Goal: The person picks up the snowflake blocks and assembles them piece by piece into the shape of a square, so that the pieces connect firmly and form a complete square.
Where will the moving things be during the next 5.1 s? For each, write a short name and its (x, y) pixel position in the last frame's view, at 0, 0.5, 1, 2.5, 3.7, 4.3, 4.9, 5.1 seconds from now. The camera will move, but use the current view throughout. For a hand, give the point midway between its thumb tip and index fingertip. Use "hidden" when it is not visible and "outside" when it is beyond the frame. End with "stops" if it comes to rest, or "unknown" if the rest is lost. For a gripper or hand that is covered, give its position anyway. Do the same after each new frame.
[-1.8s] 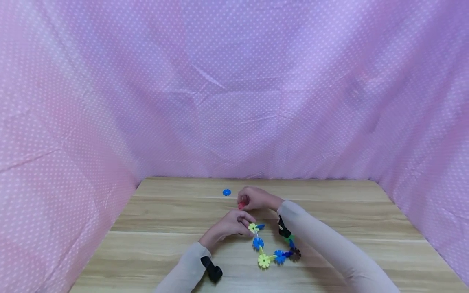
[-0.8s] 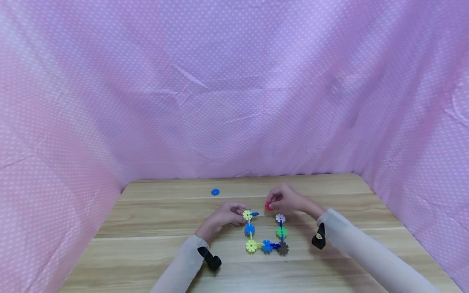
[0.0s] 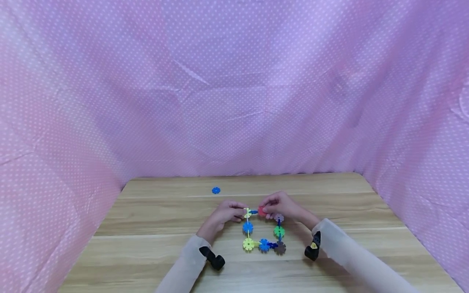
red snowflake block: (262, 212) (263, 214) (262, 214) (254, 219) stops
blue snowflake block: (216, 190) (216, 190) (216, 190) (216, 190) (231, 198) (245, 197) (263, 209) (264, 213)
multicolored snowflake block square frame: (264, 230) (265, 232) (264, 233) (259, 236) stops
left hand: (246, 212) (247, 214) (247, 214) (241, 219) stops
right hand: (260, 211) (259, 214) (259, 213) (223, 195) (230, 201) (243, 198) (265, 210) (266, 215)

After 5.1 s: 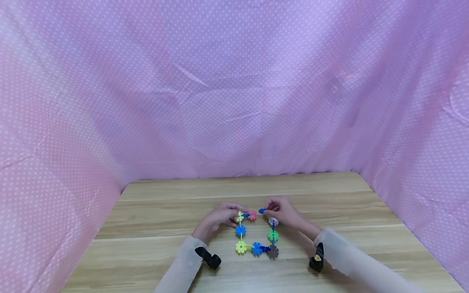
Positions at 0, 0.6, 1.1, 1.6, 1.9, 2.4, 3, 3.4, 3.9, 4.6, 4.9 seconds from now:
red snowflake block: (252, 216) (251, 214) (249, 212) (250, 213) (253, 214) (255, 213) (255, 214) (255, 214) (254, 216) (251, 212) (246, 206)
blue snowflake block: (262, 211) (258, 213) (257, 209) (257, 210) (259, 211) (261, 210) (261, 212) (260, 212) (261, 214) (259, 211) (254, 205)
multicolored snowflake block square frame: (257, 234) (256, 232) (255, 231) (256, 232) (257, 232) (261, 232) (261, 234) (259, 233) (259, 234) (256, 231) (251, 224)
left hand: (241, 217) (239, 216) (239, 214) (240, 215) (243, 215) (253, 216) (254, 216) (254, 215) (254, 217) (250, 214) (246, 208)

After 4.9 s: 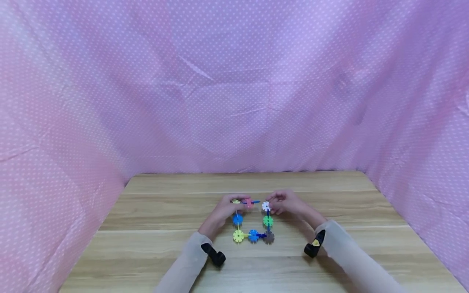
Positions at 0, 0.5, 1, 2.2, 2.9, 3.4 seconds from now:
red snowflake block: (248, 203) (245, 193) (243, 193) (245, 191) stops
blue snowflake block: (256, 202) (252, 193) (251, 192) stops
multicolored snowflake block square frame: (253, 221) (247, 209) (246, 208) stops
left hand: (248, 204) (242, 195) (241, 193) (242, 193) stops
right hand: (267, 206) (261, 194) (259, 191) stops

